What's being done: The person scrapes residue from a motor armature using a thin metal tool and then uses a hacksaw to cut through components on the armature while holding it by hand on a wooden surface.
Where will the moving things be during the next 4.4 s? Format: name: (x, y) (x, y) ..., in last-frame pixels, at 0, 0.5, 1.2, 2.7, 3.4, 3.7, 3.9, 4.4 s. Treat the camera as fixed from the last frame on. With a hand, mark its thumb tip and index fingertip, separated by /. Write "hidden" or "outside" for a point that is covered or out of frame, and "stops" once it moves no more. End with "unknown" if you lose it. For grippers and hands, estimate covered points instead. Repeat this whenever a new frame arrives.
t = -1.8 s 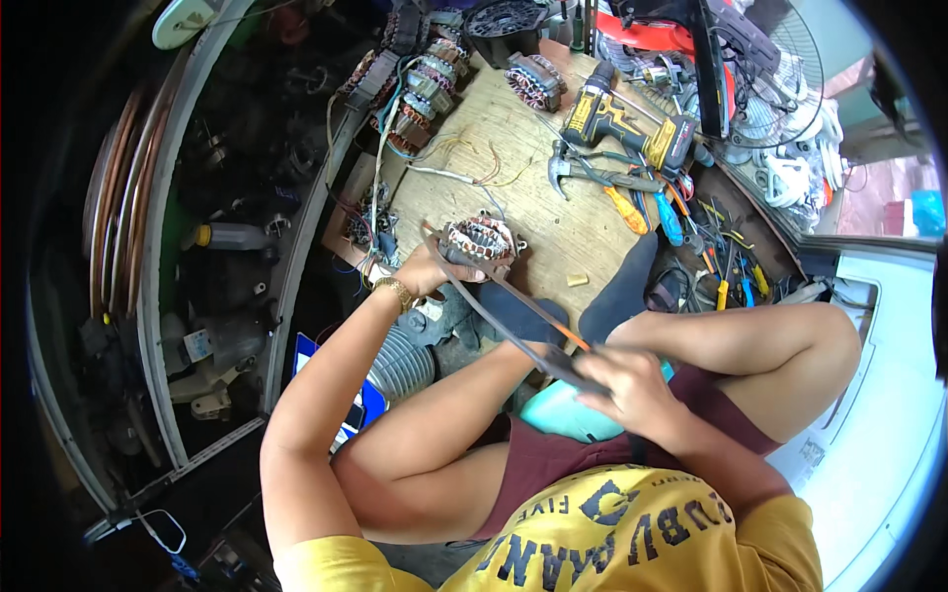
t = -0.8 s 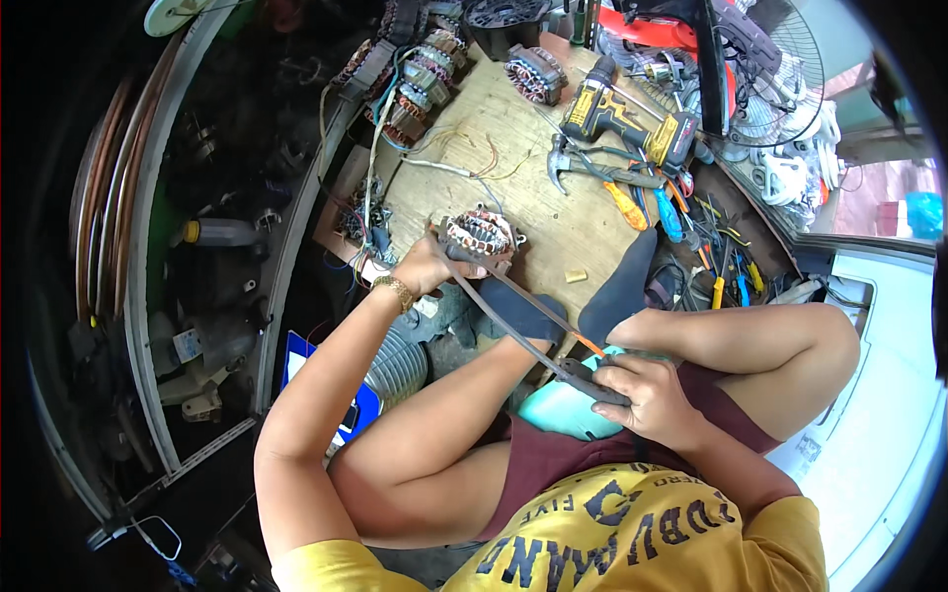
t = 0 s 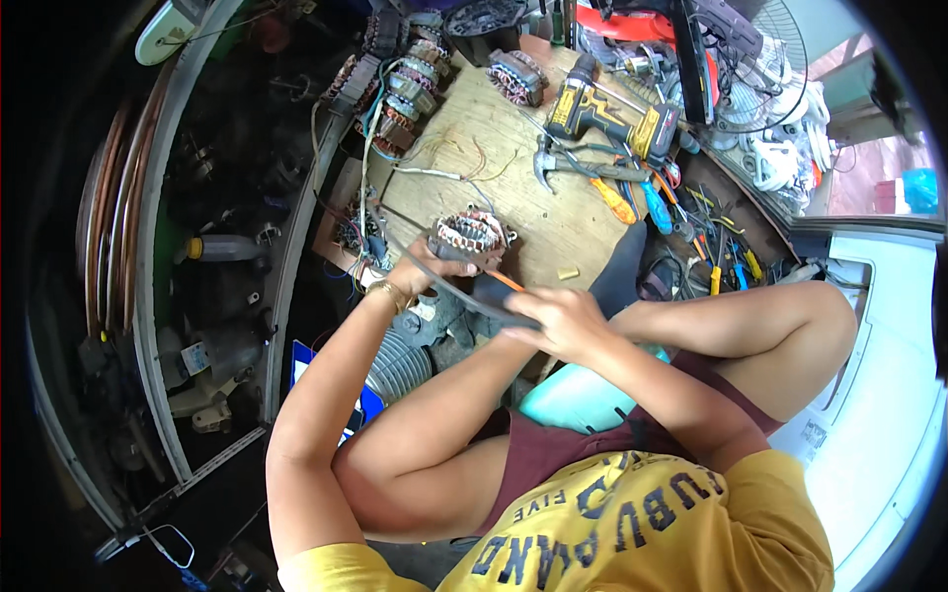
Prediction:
hacksaw with orange-marked blade: (453, 277) (453, 280) (497, 283) (501, 276) (431, 231) (516, 278) (436, 215) (427, 222)
left hand: (473, 273)/(468, 246) (475, 271)/(465, 242) (453, 253)/(435, 228) (475, 266)/(472, 248) (476, 256)/(447, 246) (468, 262)/(451, 256) (462, 254)/(439, 248) (470, 255)/(450, 246)
right hand: (521, 339)/(523, 310) (516, 339)/(522, 313) (551, 338)/(553, 310) (578, 346)/(580, 315) (509, 284)/(513, 262) (584, 340)/(586, 317) (495, 273)/(500, 256) (496, 275)/(502, 255)

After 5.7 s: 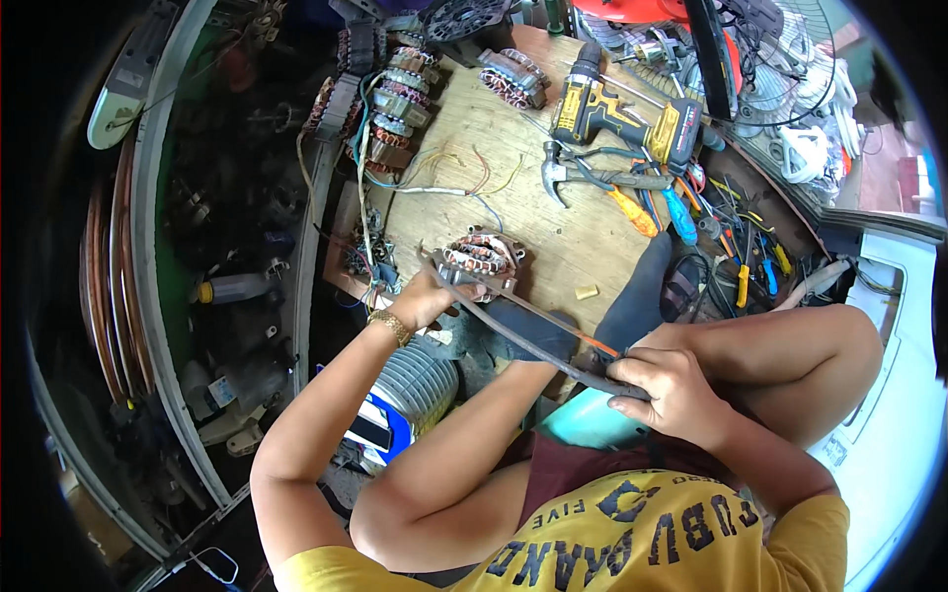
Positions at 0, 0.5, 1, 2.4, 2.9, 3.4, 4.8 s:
copper-wound motor stator: (480, 262) (480, 262) (480, 260) (488, 245) (479, 248) (509, 261) (499, 268)
hacksaw with orange-marked blade: (526, 329) (532, 325) (530, 320) (451, 252) (462, 259) (479, 280) (453, 291)
left hand: (482, 291)/(467, 277) (487, 290)/(470, 270) (484, 290)/(465, 263) (448, 264)/(457, 244) (435, 227)/(465, 225) (427, 257)/(447, 244) (436, 284)/(450, 287)
right hand: (601, 398)/(606, 368) (611, 388)/(609, 362) (608, 389)/(610, 360) (512, 294)/(517, 271) (515, 304)/(516, 278) (530, 333)/(530, 302) (513, 348)/(521, 326)

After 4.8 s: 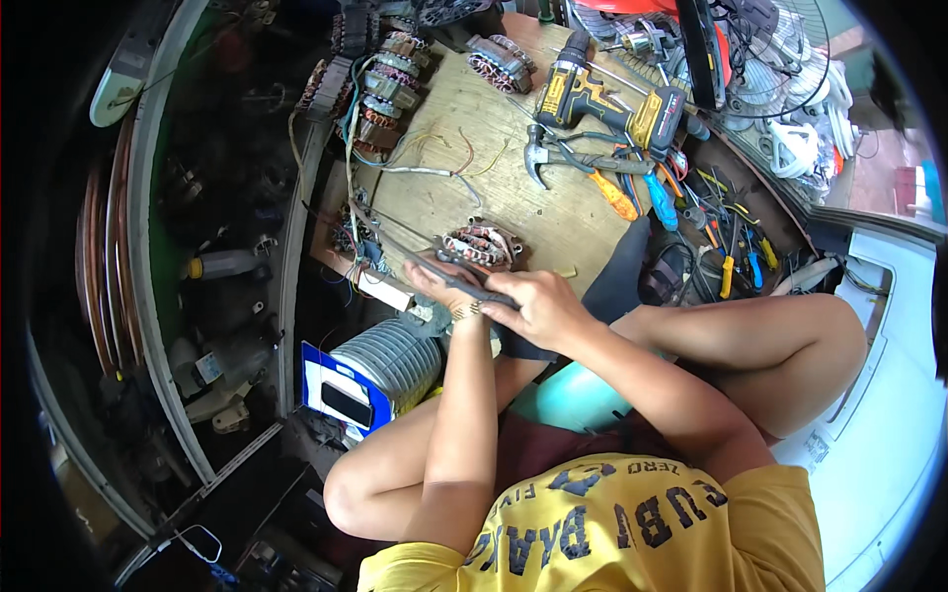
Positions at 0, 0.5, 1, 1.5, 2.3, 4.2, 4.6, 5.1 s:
copper-wound motor stator: (480, 249) (476, 253) (478, 246) (478, 239) (482, 241) (480, 230) (470, 231) (485, 233)
hacksaw with orange-marked blade: (432, 263) (426, 268) (439, 262) (434, 252) (512, 299) (443, 220) (423, 246) (449, 242)
left hand: (419, 262)/(433, 265) (415, 264)/(426, 269) (411, 256)/(420, 256) (417, 247)/(425, 249) (428, 246)/(435, 254) (431, 239)/(437, 238) (415, 234)/(421, 229) (434, 232)/(437, 239)
right hand: (488, 319)/(496, 298) (478, 322)/(489, 299) (493, 314)/(502, 291) (493, 299)/(497, 276) (586, 381)/(592, 355) (495, 255)/(494, 241) (486, 289)/(488, 263) (510, 297)/(515, 275)

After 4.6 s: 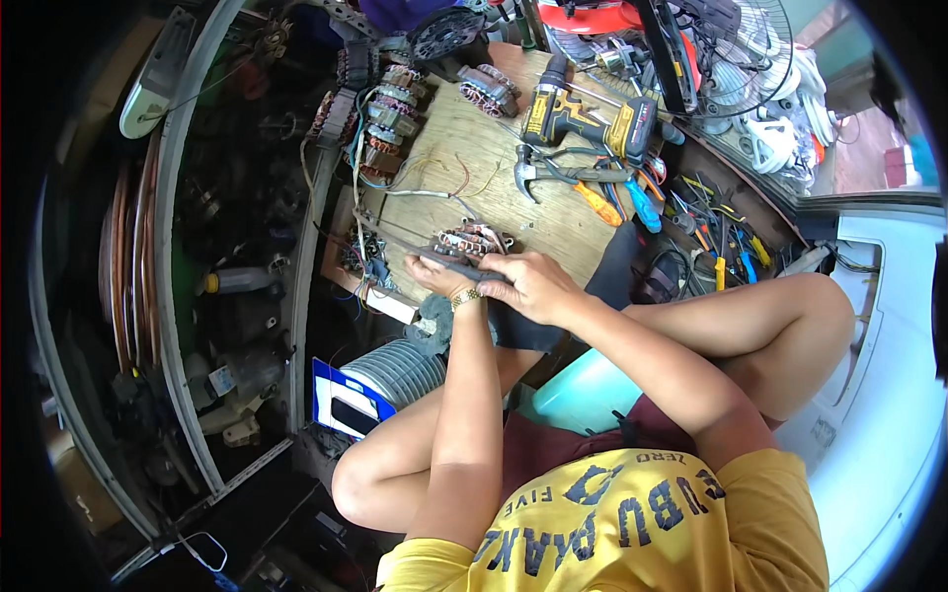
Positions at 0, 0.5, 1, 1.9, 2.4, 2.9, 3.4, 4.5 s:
copper-wound motor stator: (472, 246) (485, 245) (482, 243) (471, 248) (479, 250) (489, 261) stops
hacksaw with orange-marked blade: (428, 253) (451, 250) (455, 251) (427, 259) (446, 234) (462, 269) (517, 302) (457, 268)
left hand: (422, 249)/(427, 245) (439, 246)/(442, 253) (429, 248)/(438, 250) (437, 244)/(440, 249) (447, 232)/(433, 227) (470, 259)/(450, 246) (490, 300)/(456, 262) (484, 288)/(481, 280)
right hand: (485, 289)/(487, 268) (507, 296)/(511, 277) (495, 296)/(505, 279) (488, 285)/(496, 266) (476, 255)/(486, 235) (502, 299)/(503, 271) (546, 355)/(552, 328) (510, 323)/(512, 299)

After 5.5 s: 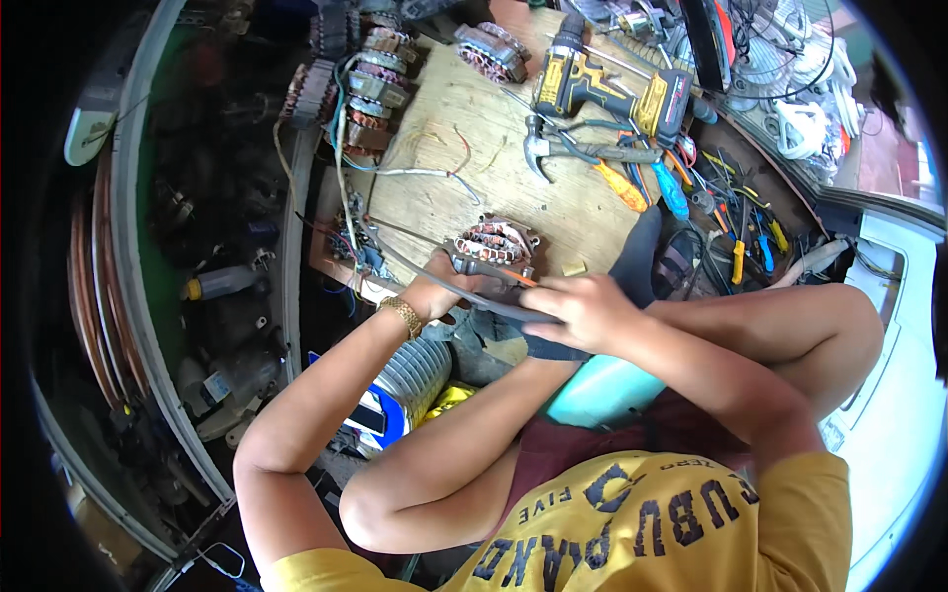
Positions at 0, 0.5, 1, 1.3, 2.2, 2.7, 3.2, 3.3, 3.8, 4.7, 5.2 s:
copper-wound motor stator: (493, 252) (492, 250) (490, 250) (483, 249) (488, 233) (482, 285) (515, 276) (503, 282) (504, 273) stops
hacksaw with orange-marked blade: (453, 277) (458, 272) (463, 272) (516, 292) (476, 229) (471, 316) (565, 345) (536, 350) (543, 337) (538, 333) (540, 323)
left hand: (494, 283)/(480, 274) (491, 278)/(480, 272) (494, 277)/(480, 271) (502, 279)/(482, 269) (469, 243)/(440, 224) (489, 288)/(462, 259) (505, 309)/(482, 282) (509, 311)/(480, 279) (511, 310)/(477, 283) (508, 301)/(473, 271) (508, 296)/(474, 270)
right hand: (537, 335)/(541, 311) (540, 329)/(539, 300) (551, 327)/(545, 297) (600, 351)/(595, 319) (548, 268)/(542, 251) (550, 345)/(544, 312) (611, 411)/(614, 384) (601, 414)/(604, 383) (617, 411)/(621, 383) (613, 413)/(617, 381) (612, 400)/(616, 370)

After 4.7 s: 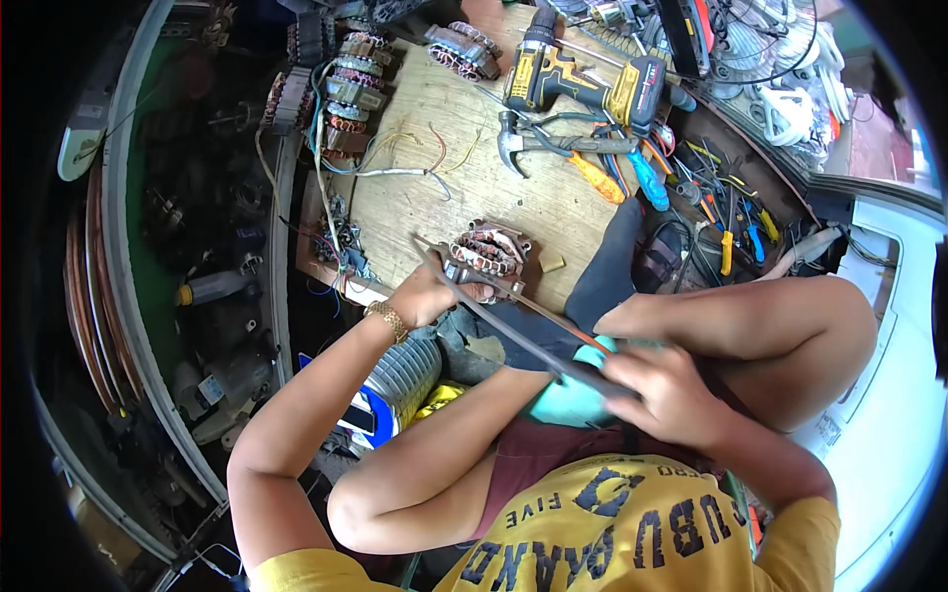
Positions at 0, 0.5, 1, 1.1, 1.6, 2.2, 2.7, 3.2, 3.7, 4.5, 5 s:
hacksaw with orange-marked blade: (515, 321) (517, 311) (510, 300) (543, 323) (529, 304) (465, 264) (486, 184) (475, 167) (482, 167) (527, 233) (569, 210)
left hand: (490, 289)/(457, 258) (490, 284)/(459, 257) (483, 275)/(469, 260) (491, 279)/(474, 256) (498, 272)/(487, 257) (503, 263)/(466, 237) (504, 286)/(446, 245) (503, 279)/(436, 238) (507, 269)/(417, 240) (449, 235)/(426, 227) (471, 236)/(441, 209)
right hand: (592, 406)/(597, 374) (591, 392)/(596, 362) (589, 371)/(591, 340) (622, 399)/(626, 364) (602, 368)/(606, 341) (511, 264)/(504, 263) (541, 218)/(542, 197) (548, 220)/(543, 197) (544, 215)/(544, 187) (605, 301)/(604, 274) (665, 299)/(654, 278)

